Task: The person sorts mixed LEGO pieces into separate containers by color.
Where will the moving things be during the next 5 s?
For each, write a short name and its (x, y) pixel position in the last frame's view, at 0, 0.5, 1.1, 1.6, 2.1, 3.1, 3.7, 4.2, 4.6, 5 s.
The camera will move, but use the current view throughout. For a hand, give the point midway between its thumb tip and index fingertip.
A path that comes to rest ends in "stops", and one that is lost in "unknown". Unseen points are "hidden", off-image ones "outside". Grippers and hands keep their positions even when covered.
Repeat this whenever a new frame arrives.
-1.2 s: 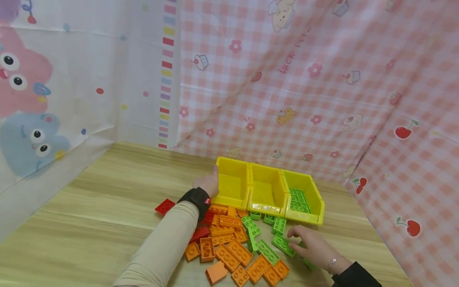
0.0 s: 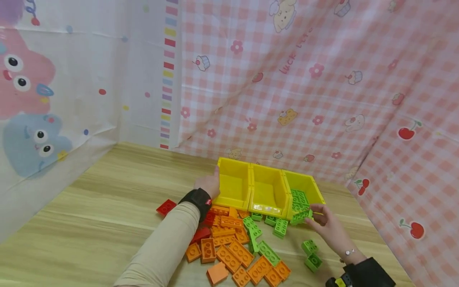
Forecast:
green 2x4 brick: (301, 216) (296, 200) (293, 199) (297, 197) hidden hidden hidden hidden hidden hidden
flat green brick: (281, 226) (281, 226) (281, 226) (281, 226) (281, 226) (281, 230) (282, 230) (286, 227) (284, 236) (280, 236)
right hand: (301, 208) (293, 192) (286, 191) (296, 193) (283, 218) (280, 233) (281, 232) (286, 224) (280, 237) (275, 237)

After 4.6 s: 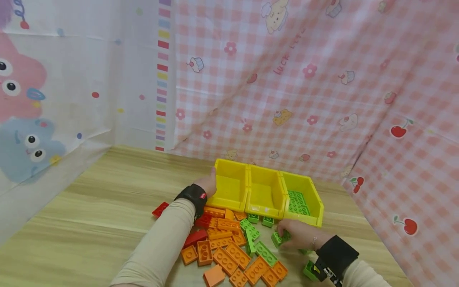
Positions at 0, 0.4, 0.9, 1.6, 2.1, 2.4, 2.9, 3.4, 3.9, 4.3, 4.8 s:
flat green brick: (280, 236) (277, 236) (286, 213) (294, 194) (293, 196) (292, 197) (294, 197) (295, 198) (295, 199) hidden hidden
right hand: (277, 237) (272, 236) (279, 213) (289, 192) (286, 194) (285, 192) (289, 193) (289, 196) (288, 197) (279, 227) (272, 242)

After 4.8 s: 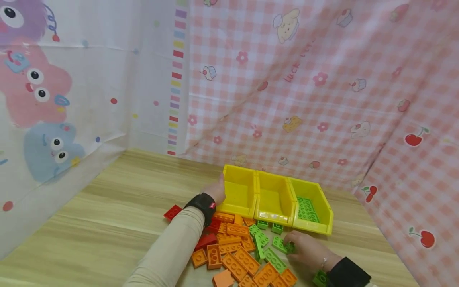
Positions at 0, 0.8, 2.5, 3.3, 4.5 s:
flat green 2x4 brick: (283, 245) (304, 217) (301, 203) hidden hidden
flat green 2x4 brick: (259, 248) (259, 248) (259, 248) (259, 248) (264, 237)
right hand: (281, 249) (299, 217) (295, 197) (274, 235) (256, 232)

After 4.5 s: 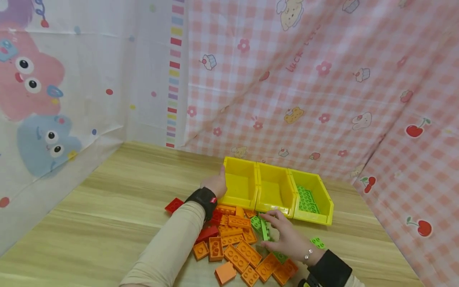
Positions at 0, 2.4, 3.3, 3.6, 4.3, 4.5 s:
flat green 2x4 brick: (265, 230) (308, 201) hidden hidden hidden hidden
flat green 2x4 brick: (256, 222) (256, 222) (259, 224) (260, 225) (297, 227) (309, 225)

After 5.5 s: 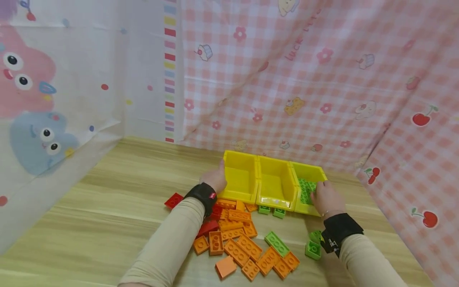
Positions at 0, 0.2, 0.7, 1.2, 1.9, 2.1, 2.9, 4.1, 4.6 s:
flat green 2x4 brick: (277, 244) (277, 244) (277, 244) (277, 244) (277, 244) (277, 244) (270, 237) (309, 199) (308, 198)
right hand: (310, 191) (310, 186) (307, 185) (310, 190) (294, 210) (284, 226) (267, 233) (308, 196) (301, 197)

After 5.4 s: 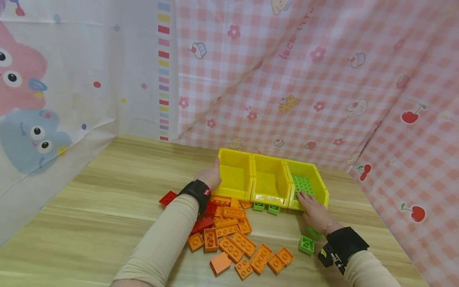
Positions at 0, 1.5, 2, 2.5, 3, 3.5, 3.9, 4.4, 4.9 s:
small green square brick: (273, 210) (298, 222) (320, 197) (317, 197) (316, 197) (316, 197) (316, 197) hidden hidden
small green square brick: (314, 232) (314, 232) (314, 232) (314, 232) (314, 232) (316, 229) (316, 222) (310, 192) (305, 188)
right hand: (297, 200) (298, 223) (317, 202) (315, 201) (311, 208) (305, 222) (307, 214) (301, 187) (296, 186)

